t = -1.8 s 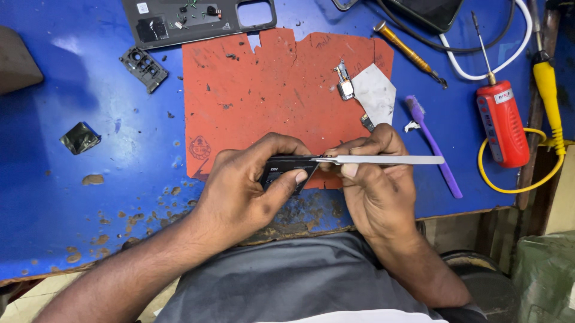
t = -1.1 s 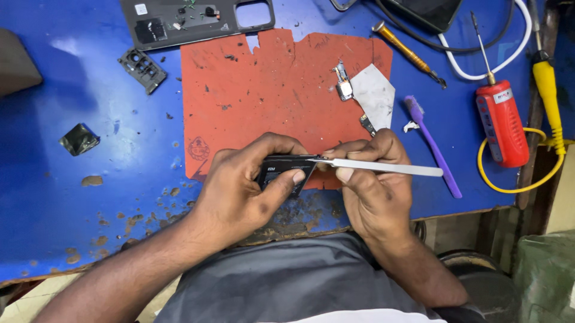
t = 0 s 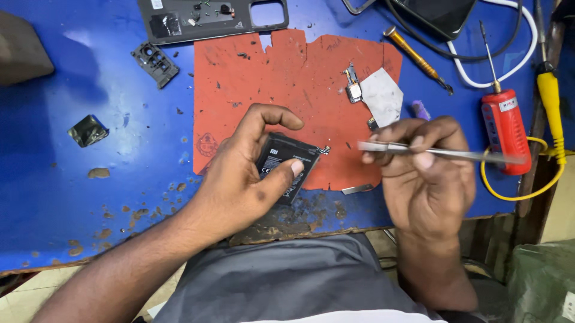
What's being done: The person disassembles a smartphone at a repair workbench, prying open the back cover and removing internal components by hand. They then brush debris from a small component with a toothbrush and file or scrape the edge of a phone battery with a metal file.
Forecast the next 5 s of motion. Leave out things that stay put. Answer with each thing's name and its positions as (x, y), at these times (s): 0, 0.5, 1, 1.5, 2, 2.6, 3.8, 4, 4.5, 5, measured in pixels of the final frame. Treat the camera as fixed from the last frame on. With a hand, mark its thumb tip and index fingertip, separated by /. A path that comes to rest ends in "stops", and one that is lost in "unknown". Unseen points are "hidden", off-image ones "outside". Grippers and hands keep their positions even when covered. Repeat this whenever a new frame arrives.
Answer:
black Mi phone battery: (284, 168) (293, 181) (294, 183) (284, 174) (284, 176) (285, 176) (291, 187) (291, 188) (291, 189) (286, 181)
flat metal tweezers: (436, 152) (349, 151) (356, 149) (333, 202) (314, 209) (332, 194) (335, 161) (337, 149) (340, 143) (348, 183)
left hand: (296, 168)/(296, 125) (307, 187)/(309, 126) (310, 193)/(312, 131) (291, 182)/(295, 111) (283, 192)/(301, 110) (281, 190)/(297, 109) (283, 197)/(309, 117) (283, 199)/(311, 119) (280, 200)/(308, 118) (280, 194)/(300, 111)
right hand: (420, 156)/(415, 146) (319, 166)/(316, 164) (318, 164)/(318, 169) (311, 166)/(313, 152) (309, 160)/(316, 149) (306, 166)/(319, 155) (322, 166)/(329, 159) (327, 166)/(326, 165) (324, 155)/(322, 162) (308, 162)/(314, 150)

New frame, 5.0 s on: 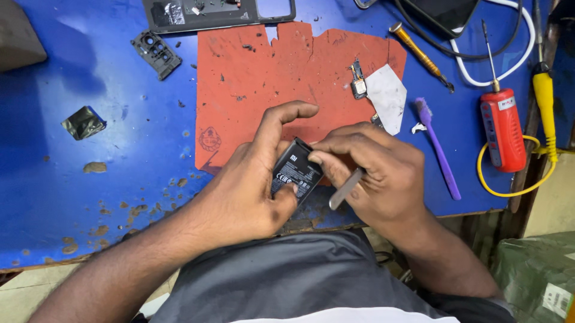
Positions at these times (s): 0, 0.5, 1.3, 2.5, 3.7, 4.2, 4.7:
black Mi phone battery: (292, 177) (295, 181) (298, 188) (299, 183) (295, 180) (293, 179) (288, 179)
flat metal tweezers: (354, 179) (359, 144) (359, 130) (394, 119) (352, 164) (350, 166) (345, 148)
left hand: (286, 190)/(307, 106) (287, 191)/(308, 108) (289, 201)/(313, 116) (293, 194)/(313, 115) (283, 194)/(312, 108) (283, 192)/(310, 105) (277, 190)/(305, 103)
right hand: (314, 157)/(320, 146) (321, 147)/(323, 148) (320, 147)/(319, 156) (344, 136)/(333, 143) (314, 163)/(320, 154) (313, 161)/(317, 152) (302, 166)/(306, 158)

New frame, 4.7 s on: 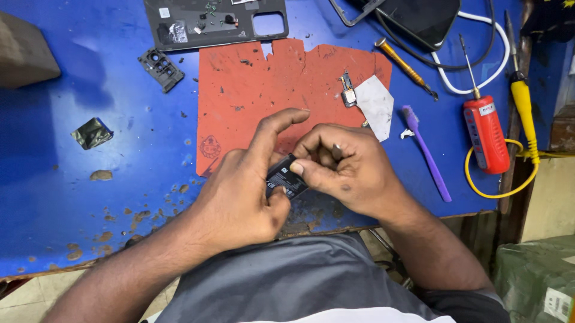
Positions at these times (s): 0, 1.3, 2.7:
black Mi phone battery: (285, 182) (283, 175) (293, 161)
flat metal tweezers: (338, 153) (342, 166) (394, 146)
left hand: (274, 193)/(299, 111) (273, 188)/(294, 107) (295, 170)/(302, 137)
right hand: (298, 170)/(301, 162) (320, 177)/(320, 162) (336, 150)/(335, 131)

